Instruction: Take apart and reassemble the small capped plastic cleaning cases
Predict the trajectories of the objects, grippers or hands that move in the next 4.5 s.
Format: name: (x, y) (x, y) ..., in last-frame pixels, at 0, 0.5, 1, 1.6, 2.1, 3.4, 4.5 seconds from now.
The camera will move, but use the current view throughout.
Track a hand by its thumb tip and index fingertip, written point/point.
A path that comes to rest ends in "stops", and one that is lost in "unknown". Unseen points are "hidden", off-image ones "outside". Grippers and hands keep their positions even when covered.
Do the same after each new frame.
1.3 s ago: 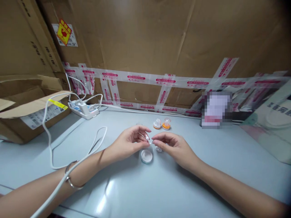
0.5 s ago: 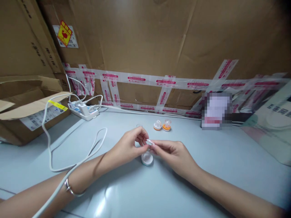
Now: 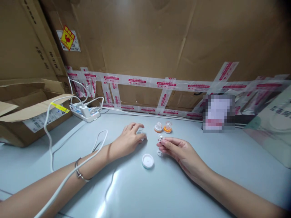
white plastic lens holder stem: (161, 139) (161, 139) (159, 143) (156, 144) (156, 154) (154, 152) (152, 146)
white perforated lens basket cover: hidden (143, 138) (143, 139) (145, 146) (150, 152) (151, 152) (149, 145)
left hand: (141, 139)/(147, 138) (143, 140)/(145, 136) (138, 141)/(148, 139) (147, 150)/(149, 145) (151, 155)/(157, 150) (152, 155)/(151, 153) (150, 147)/(152, 143)
right hand: (162, 140)/(158, 141) (162, 140)/(159, 143) (160, 143)/(162, 146) (159, 145)/(155, 147) (158, 151)/(154, 154) (154, 155)/(153, 157) (156, 147)/(154, 147)

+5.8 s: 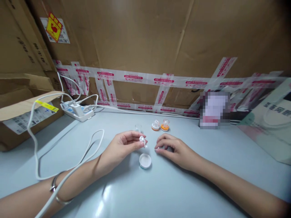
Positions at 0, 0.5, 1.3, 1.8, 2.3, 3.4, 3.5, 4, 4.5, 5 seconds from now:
white plastic lens holder stem: (143, 141) (149, 149) (149, 149) (149, 149) (149, 148) (152, 151) (152, 151) (152, 152) (149, 152) (144, 155)
white perforated lens basket cover: (142, 139) (148, 148) hidden hidden hidden hidden hidden hidden hidden hidden
white perforated lens basket cover: (157, 150) (154, 148) (148, 148) (149, 148) (149, 148) hidden hidden hidden hidden hidden
left hand: (146, 143)/(145, 138) (151, 155)/(153, 147) (150, 154)/(151, 149) (150, 155)/(150, 147) (149, 153)/(150, 147) (149, 157)/(155, 153) (149, 157)/(154, 149) (148, 158)/(151, 154) (147, 154)/(155, 152) (144, 156)/(145, 155)
right hand: (156, 150)/(154, 151) (154, 150)/(156, 149) (150, 152)/(151, 150) (150, 152)/(150, 146) (151, 151)/(148, 146) (149, 155)/(152, 145) (150, 154)/(154, 145) (151, 152)/(158, 148) (150, 153)/(155, 140) (144, 169)/(143, 156)

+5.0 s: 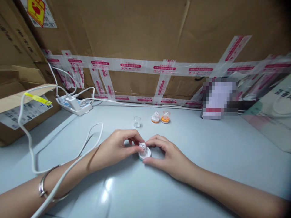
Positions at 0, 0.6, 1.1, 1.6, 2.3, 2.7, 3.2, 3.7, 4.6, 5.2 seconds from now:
white plastic lens holder stem: (143, 147) (147, 151) (147, 151) (145, 152) (147, 148) (146, 148) (146, 149) (147, 148) (145, 135) (147, 137)
teal and white round case base: (145, 154) (145, 155) (145, 155) (145, 155) (146, 152) (145, 152) (145, 152) (147, 151) (148, 142) (150, 144)
clear plastic case cup: (137, 122) (137, 122) (137, 122) (137, 122) (145, 147) (145, 147) (145, 148) (147, 147) (143, 135) (145, 137)
left hand: (143, 149)/(144, 148) (143, 152)/(143, 155) (145, 153)/(145, 155) (139, 128)/(142, 114) (145, 156)/(150, 145) (145, 154)/(148, 148) (145, 151)/(153, 146) (147, 151)/(150, 144) (149, 148)/(150, 127) (153, 152)/(153, 148)
right hand: (143, 162)/(142, 148) (143, 163)/(141, 149) (143, 163)/(142, 149) (145, 161)/(143, 149) (145, 159)/(148, 140) (147, 158)/(149, 141) (148, 158)/(150, 138) (148, 158)/(150, 137) (153, 143)/(151, 136) (156, 145)/(149, 141)

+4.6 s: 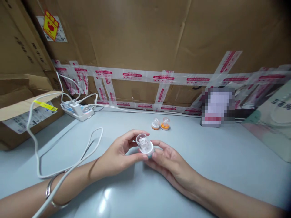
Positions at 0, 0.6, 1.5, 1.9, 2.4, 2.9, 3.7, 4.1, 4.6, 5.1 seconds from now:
white plastic lens holder stem: (144, 143) (146, 145) (146, 144) (145, 145) (139, 118) (141, 120) stops
teal and white round case base: (147, 150) (149, 152) (148, 150) (147, 148) (139, 121) (141, 123) stops
clear plastic case cup: (143, 142) (144, 145) (144, 143) (144, 144) (138, 117) (141, 119) stops
bright orange case base with white basket: (165, 126) (165, 126) (165, 126) (165, 126) (165, 126) (165, 126) (165, 126) (165, 126) (150, 152) (149, 155)
clear plastic case cup: (166, 122) (166, 122) (166, 122) (166, 122) (166, 122) (166, 122) (166, 122) (165, 122) (148, 146) (147, 150)
left hand: (148, 156)/(149, 134) (152, 160)/(151, 155) (152, 158)/(149, 150) (148, 155)/(150, 147) (141, 125)/(137, 115) (143, 126)/(139, 117) (140, 136)/(136, 142) (141, 142)/(140, 147) (145, 151)/(147, 137) (148, 156)/(154, 149)
right hand: (152, 151)/(150, 143) (154, 153)/(148, 148) (153, 154)/(157, 149) (151, 152)/(150, 143) (151, 152)/(153, 150) (150, 154)/(152, 152) (167, 124)/(174, 116) (163, 129)/(165, 124) (147, 159)/(145, 149) (145, 162)/(145, 156)

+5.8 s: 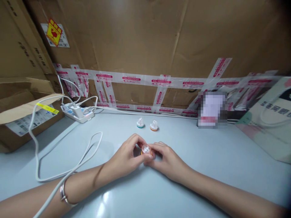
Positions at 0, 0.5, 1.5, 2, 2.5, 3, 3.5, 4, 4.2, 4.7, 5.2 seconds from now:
bright orange case base with white basket: (148, 153) (147, 153) (145, 153) (145, 160) (145, 157) (147, 157) (146, 156) (146, 156) (145, 155) (144, 159) (148, 154)
clear plastic case cup: (146, 150) (145, 149) (143, 149) (145, 156) (144, 153) (146, 153) (145, 152) (145, 152) (144, 152) (146, 154) (140, 151)
left hand: (149, 154)/(146, 150) (151, 154)/(148, 148) (152, 153)/(141, 149) (144, 160)/(160, 155) (151, 158)/(141, 152) (148, 163)/(149, 155) (152, 157)/(143, 153) (147, 161)/(155, 150) (148, 159)/(151, 153) (148, 170)/(153, 151) (151, 164)/(145, 150)
right hand: (145, 160)/(147, 159) (145, 160)/(145, 156) (144, 160)/(142, 154) (143, 168)/(146, 161) (144, 168)/(146, 162) (144, 166)/(147, 160) (146, 165)/(145, 158) (142, 165)/(146, 158) (145, 162)/(149, 132) (163, 135)/(167, 123) (151, 147)/(145, 145)

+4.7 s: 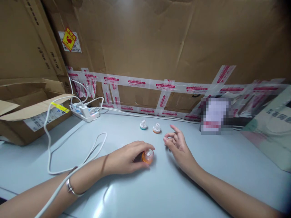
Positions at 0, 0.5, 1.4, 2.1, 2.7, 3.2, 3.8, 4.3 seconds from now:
bright orange case base with white basket: (147, 158) (151, 154) (152, 153) (152, 155) (152, 152) (150, 155) (149, 152) (150, 152)
clear plastic case cup: (149, 154) (143, 151) (144, 150) (143, 153) (143, 145) (137, 135) (139, 131) (139, 131)
left hand: (150, 169)/(156, 152) (153, 164)/(148, 151) (152, 154)/(149, 152) (147, 165)/(150, 151) (143, 139)/(140, 143) (138, 138)/(142, 128) (149, 155)/(153, 147) (150, 152)/(153, 149)
right hand: (165, 138)/(169, 126) (154, 147)/(148, 146) (150, 155)/(143, 148) (151, 156)/(144, 149) (152, 156)/(150, 148) (149, 162)/(151, 152) (150, 157)/(145, 148) (147, 157)/(147, 155)

